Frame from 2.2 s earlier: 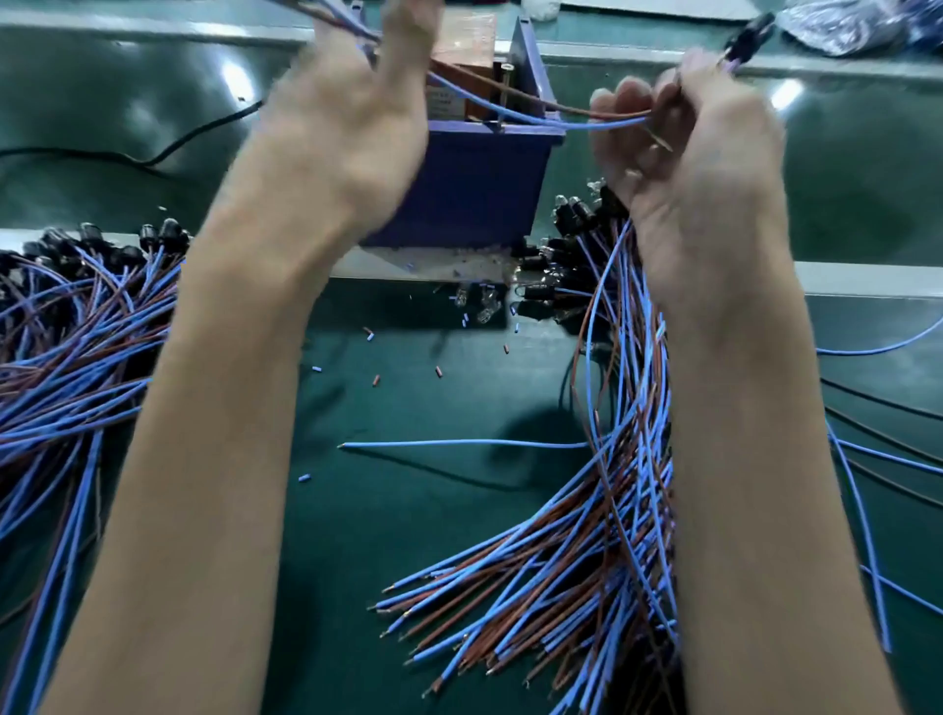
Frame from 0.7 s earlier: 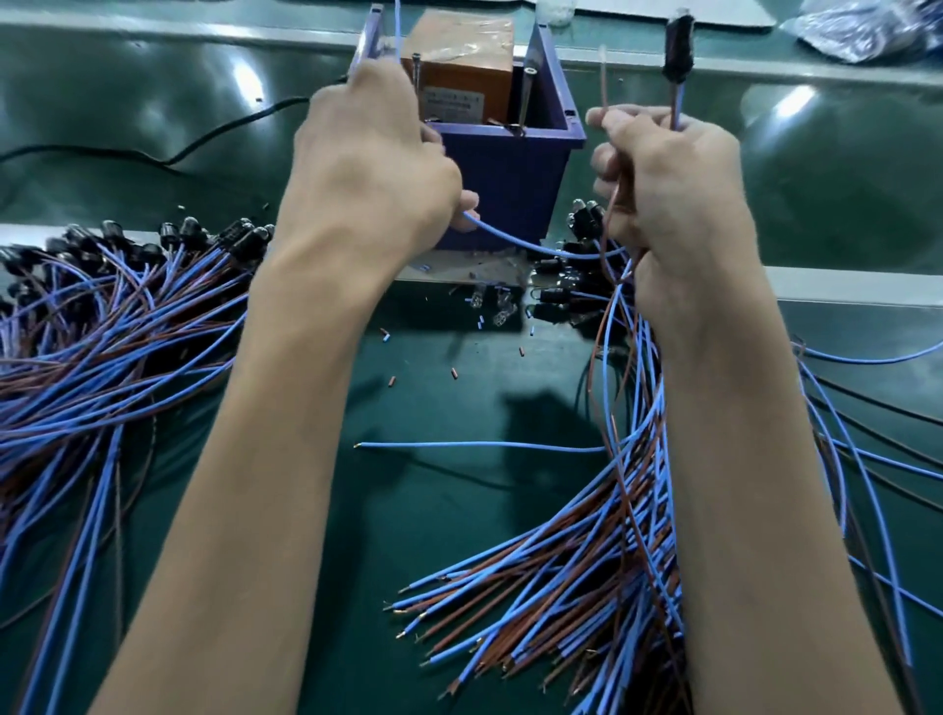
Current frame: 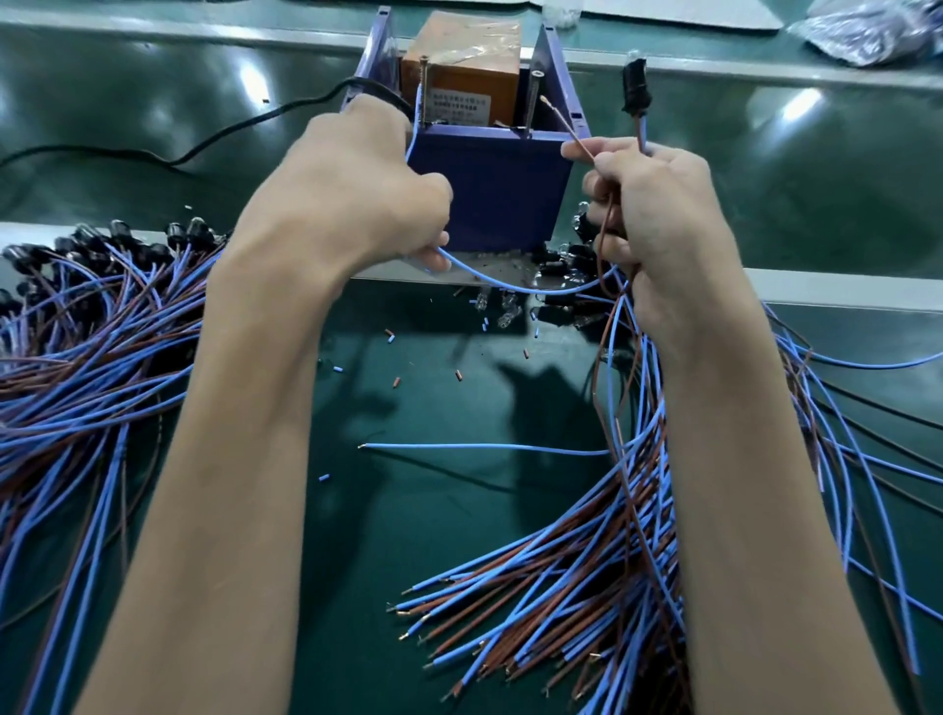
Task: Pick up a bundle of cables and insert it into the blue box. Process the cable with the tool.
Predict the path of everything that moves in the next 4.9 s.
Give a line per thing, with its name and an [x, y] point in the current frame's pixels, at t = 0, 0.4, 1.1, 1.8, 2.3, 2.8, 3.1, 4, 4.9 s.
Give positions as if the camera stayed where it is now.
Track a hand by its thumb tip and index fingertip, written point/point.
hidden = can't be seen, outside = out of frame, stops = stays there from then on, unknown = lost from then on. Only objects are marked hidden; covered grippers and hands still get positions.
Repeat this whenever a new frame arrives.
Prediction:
blue and brown cable with black bulb socket: [589, 283] [587, 283] [590, 286] [583, 292] [563, 215] [558, 181] [607, 278] [646, 319] hidden
left hand: [412, 199]/[435, 177] [410, 193]/[428, 195] [418, 185]/[431, 198] [428, 174]/[447, 161] [517, 139]/[498, 98] [527, 224]/[510, 266] [593, 360]/[574, 368] [349, 344]/[342, 313] [474, 114]/[483, 114]
right hand: [602, 176]/[565, 159] [590, 170]/[553, 157] [591, 165]/[551, 157] [562, 163]/[523, 171] [628, 78]/[551, 139] [639, 108]/[635, 106] [661, 145]/[645, 143] [627, 169]/[642, 162] [444, 235]/[444, 208]

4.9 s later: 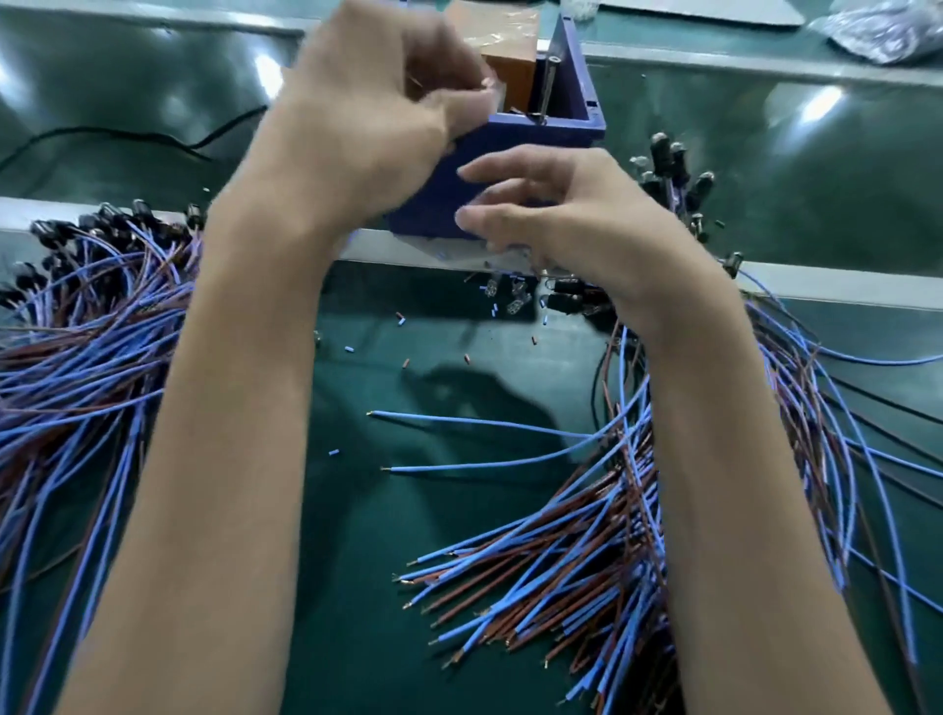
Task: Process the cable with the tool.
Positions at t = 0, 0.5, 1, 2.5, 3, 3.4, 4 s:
blue and brown cable with black bulb socket: [464, 88] [618, 50] [586, 211] [578, 301] [601, 249] [588, 261] [593, 264]
left hand: [490, 94]/[499, 95] outside/[593, 157] [442, 21]/[478, 65] [520, 196]/[525, 205] [428, 116]/[454, 78] [400, 190]/[440, 183] [404, 198]/[443, 186]
right hand: [456, 216]/[457, 190] [584, 73]/[574, 89] [681, 84]/[657, 86] [588, 150]/[582, 131] [621, 129]/[610, 102] [602, 160]/[582, 140] [591, 159]/[579, 153]

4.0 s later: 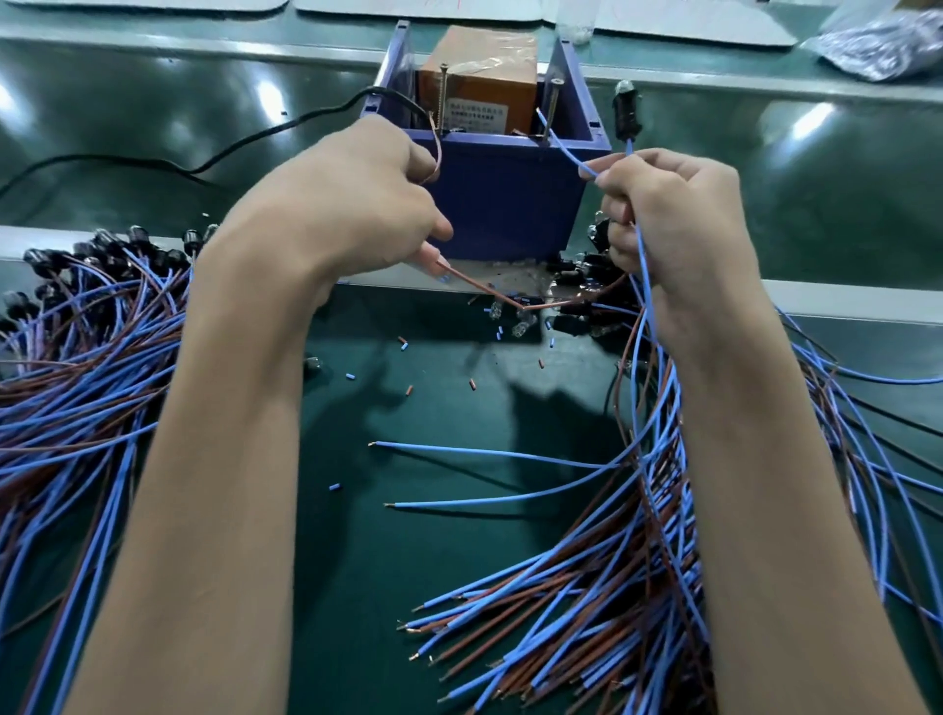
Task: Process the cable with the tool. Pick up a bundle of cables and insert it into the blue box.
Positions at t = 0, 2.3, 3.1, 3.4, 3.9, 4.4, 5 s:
blue and brown cable with black bulb socket: [604, 288] [605, 277] [605, 287] [608, 291] [596, 339] [614, 270] [675, 324]
left hand: [408, 224]/[448, 211] [368, 177]/[419, 150] [380, 176]/[451, 161] [399, 179]/[455, 153] [551, 231]/[525, 224] [603, 335]/[556, 371] [359, 335]/[337, 278]
right hand: [599, 181]/[586, 175] [596, 177]/[587, 179] [594, 178]/[583, 180] [594, 184]/[580, 188] [556, 186]/[544, 232] [666, 153]/[648, 154] [618, 220]/[661, 225]

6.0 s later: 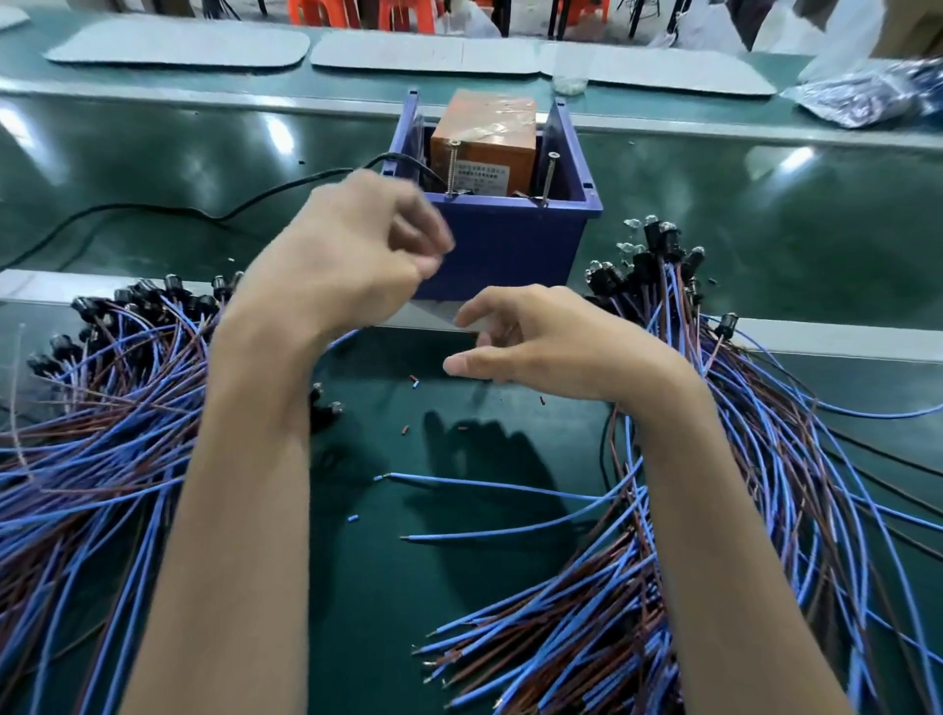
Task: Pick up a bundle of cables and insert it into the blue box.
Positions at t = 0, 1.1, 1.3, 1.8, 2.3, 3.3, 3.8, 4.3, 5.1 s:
blue and brown cable with black bulb socket: [346, 336] [555, 215] [553, 195] [515, 218] [539, 289] [557, 350] [559, 338] [556, 336] [560, 353]
left hand: [430, 262]/[457, 256] [605, 184]/[574, 310] [528, 99]/[492, 168] [371, 113]/[379, 106] [398, 126]/[441, 133] [561, 195]/[579, 236] [450, 134]/[446, 116] [385, 198]/[431, 194] [413, 221]/[455, 212]
right hand: [433, 358]/[445, 327] [645, 129]/[589, 190] [659, 144]/[630, 199] [638, 182]/[600, 187] [629, 200]/[596, 197] [532, 238]/[525, 235] [580, 215]/[575, 212] [599, 227]/[584, 196] [581, 223]/[561, 202]

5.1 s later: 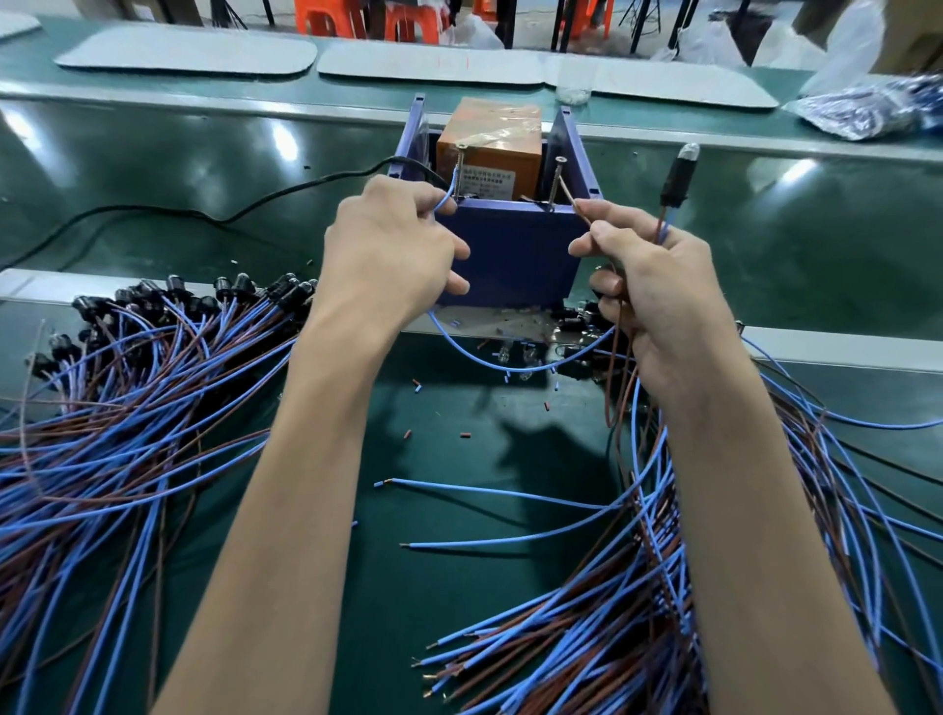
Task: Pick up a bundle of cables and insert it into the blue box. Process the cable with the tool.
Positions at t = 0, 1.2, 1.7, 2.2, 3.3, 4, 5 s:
blue and brown cable with black bulb socket: [567, 358] [577, 356] [576, 358] [571, 298] [666, 395] hidden hidden
left hand: [421, 224]/[464, 215] [426, 226]/[471, 218] [427, 229]/[471, 223] [437, 201]/[399, 94] [646, 461]/[565, 472] [370, 344]/[369, 314] [333, 113]/[398, 122]
right hand: [589, 228]/[571, 207] [604, 241]/[578, 214] [603, 244]/[576, 217] [652, 177]/[585, 260] [622, 347]/[646, 342] [488, 306]/[519, 325] [737, 115]/[665, 153]

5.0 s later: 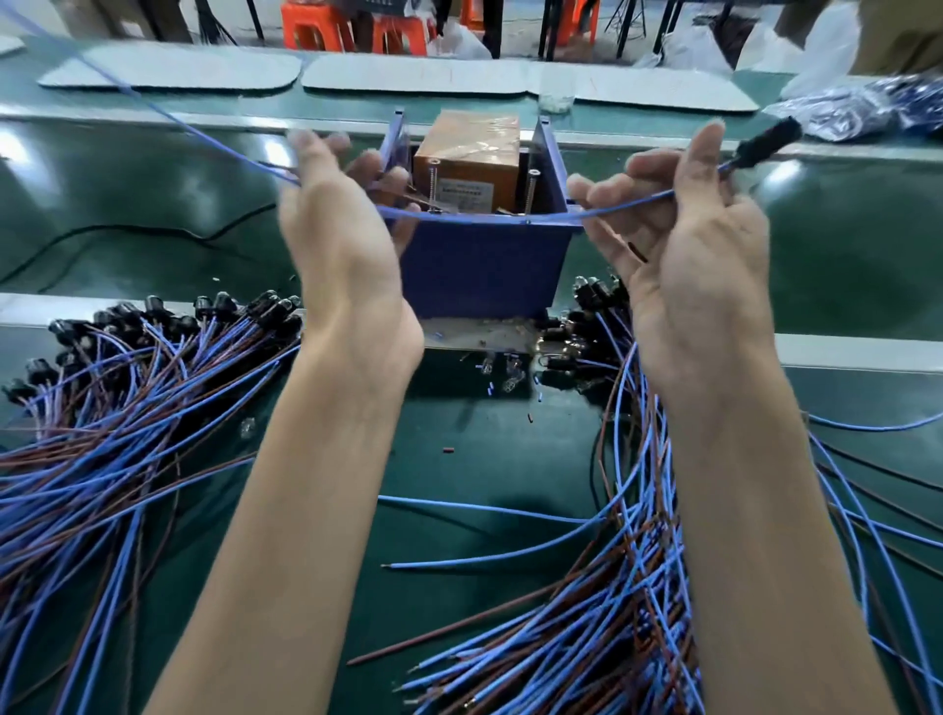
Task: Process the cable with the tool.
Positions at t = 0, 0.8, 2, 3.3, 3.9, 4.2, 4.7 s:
blue and brown cable with black bulb socket: [501, 218] [568, 358] [577, 371] [587, 365] [590, 366] [576, 352] [620, 276]
left hand: [297, 133]/[364, 139] [548, 180]/[568, 235] [383, 248]/[421, 230] [379, 244]/[419, 225] [392, 250]/[431, 229] [393, 262]/[413, 233] [651, 302]/[606, 287]
right hand: [699, 126]/[629, 166] [552, 191]/[555, 204] [579, 259]/[547, 262] [564, 271]/[558, 280] [565, 270]/[557, 282] [577, 241]/[545, 283] [650, 169]/[591, 230]

